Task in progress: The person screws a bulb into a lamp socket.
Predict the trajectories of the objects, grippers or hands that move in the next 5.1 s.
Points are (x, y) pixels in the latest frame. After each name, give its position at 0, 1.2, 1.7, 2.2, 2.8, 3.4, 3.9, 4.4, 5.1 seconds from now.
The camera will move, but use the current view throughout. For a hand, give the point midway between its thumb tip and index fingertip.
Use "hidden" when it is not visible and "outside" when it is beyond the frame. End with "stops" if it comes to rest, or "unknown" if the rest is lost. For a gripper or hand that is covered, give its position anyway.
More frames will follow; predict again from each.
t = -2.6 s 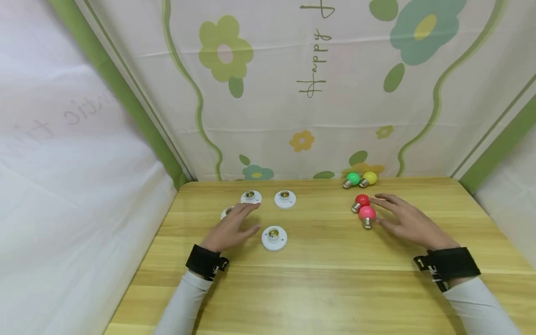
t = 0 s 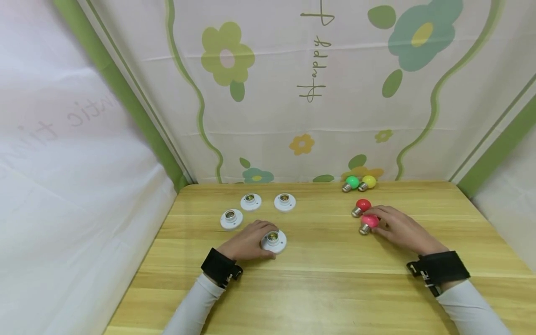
white lamp socket: (274, 241) (276, 236) (277, 234) (276, 232) (279, 230) (281, 230) (284, 230) (288, 230) (293, 229)
pink light bulb: (369, 222) (367, 223) (365, 220) (362, 219) (355, 217) (347, 216) (339, 217) (333, 219) (325, 220)
left hand: (277, 246) (280, 241) (281, 239) (281, 237) (285, 235) (287, 235) (291, 235) (295, 235) (301, 235)
right hand: (371, 224) (367, 225) (364, 224) (360, 223) (355, 221) (346, 220) (337, 222) (331, 224) (324, 225)

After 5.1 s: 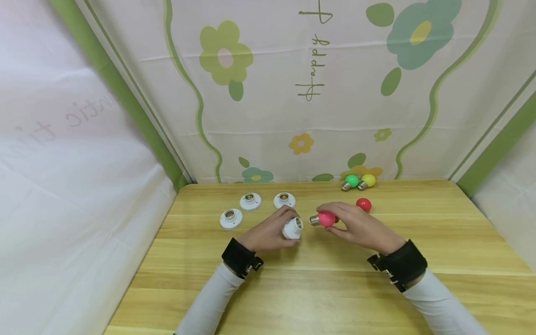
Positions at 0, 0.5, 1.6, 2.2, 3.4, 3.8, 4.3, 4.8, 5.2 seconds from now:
left hand: (300, 234) (303, 234) (310, 233) (310, 235) stops
right hand: (323, 223) (319, 225) (317, 225) (315, 227) stops

